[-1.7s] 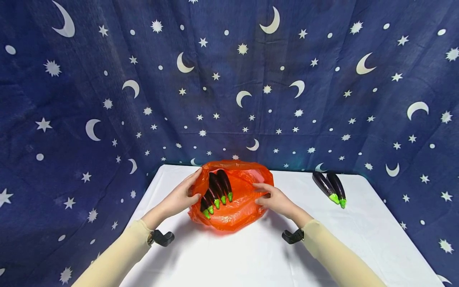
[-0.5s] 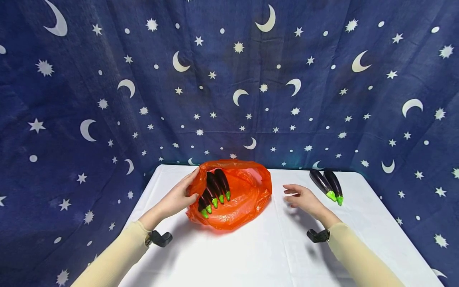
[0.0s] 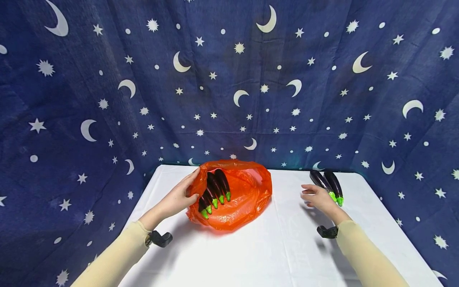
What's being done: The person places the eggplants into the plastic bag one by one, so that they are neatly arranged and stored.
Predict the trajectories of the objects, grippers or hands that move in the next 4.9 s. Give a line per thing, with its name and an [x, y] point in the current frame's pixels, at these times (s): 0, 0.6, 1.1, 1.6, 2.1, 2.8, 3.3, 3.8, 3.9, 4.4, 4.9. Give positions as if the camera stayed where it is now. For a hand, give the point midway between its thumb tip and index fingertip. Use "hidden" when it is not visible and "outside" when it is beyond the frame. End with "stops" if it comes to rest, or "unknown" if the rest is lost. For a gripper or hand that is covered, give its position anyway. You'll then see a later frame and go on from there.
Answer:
purple eggplant with green stem: [321, 182] [321, 182] [321, 182] [320, 181] [318, 181] [312, 186] [306, 191] [303, 199] stops
right hand: [304, 192] [320, 189] [330, 185] [329, 185] [328, 187] [322, 191] [315, 196] [311, 203] [311, 205] [310, 203] [309, 201]

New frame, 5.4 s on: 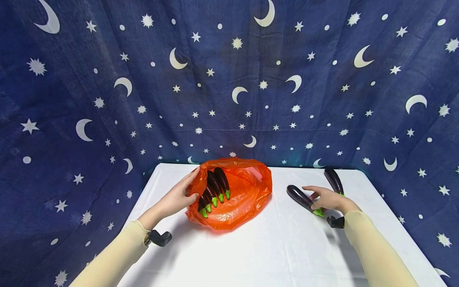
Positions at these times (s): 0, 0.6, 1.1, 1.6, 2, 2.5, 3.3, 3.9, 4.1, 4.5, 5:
purple eggplant with green stem: [303, 199] [303, 199] [303, 199] [303, 199] [303, 199] [303, 199] [302, 199] [301, 197] [299, 195] [297, 190] [285, 188]
right hand: [310, 200] [310, 200] [310, 200] [310, 201] [309, 201] [309, 201] [309, 201] [306, 198] [305, 196] [304, 192] [292, 190]

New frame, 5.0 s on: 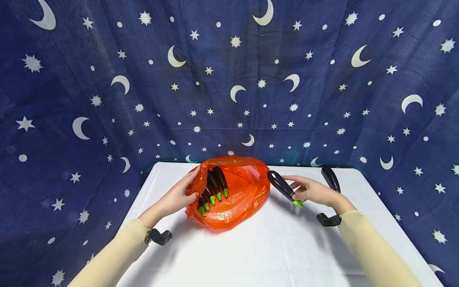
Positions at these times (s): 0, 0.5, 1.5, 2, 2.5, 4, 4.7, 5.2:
purple eggplant with green stem: [283, 187] [260, 189] [232, 180] stops
right hand: [290, 188] [265, 190] [235, 181] [232, 180] [233, 182] [241, 180] [266, 183] [303, 179]

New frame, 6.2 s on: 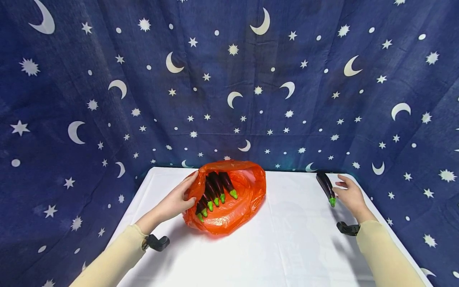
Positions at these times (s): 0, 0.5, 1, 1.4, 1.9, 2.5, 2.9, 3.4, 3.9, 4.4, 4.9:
purple eggplant with green stem: [327, 187] [327, 187] [326, 187] [326, 186] [323, 187] [309, 195] [305, 201] stops
right hand: [340, 183] [341, 191] [340, 192] [338, 193] [334, 196] [321, 201] [318, 209] [311, 204] stops

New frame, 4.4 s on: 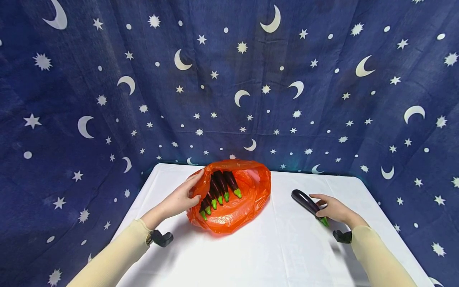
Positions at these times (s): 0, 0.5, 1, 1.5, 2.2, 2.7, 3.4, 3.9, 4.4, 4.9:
purple eggplant with green stem: [309, 205] [309, 204] [308, 204] [309, 204] [308, 204] [307, 204] [293, 196] [275, 192] [259, 189] [248, 184]
right hand: [316, 207] [315, 207] [315, 207] [315, 207] [314, 207] [314, 206] [299, 198] [282, 195] [264, 191] [251, 185]

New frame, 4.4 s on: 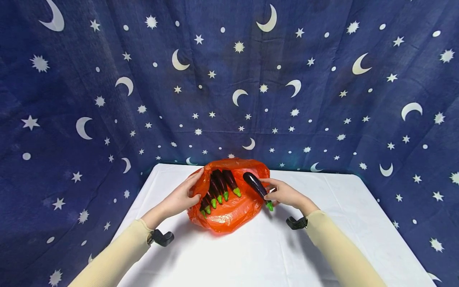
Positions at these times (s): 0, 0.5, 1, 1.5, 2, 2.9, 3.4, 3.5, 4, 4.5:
purple eggplant with green stem: [257, 187] [247, 183] [242, 181] stops
right hand: [263, 190] [250, 184] [244, 180] [243, 178] [242, 179] [244, 181] [245, 180] [246, 180] [253, 183] [267, 187]

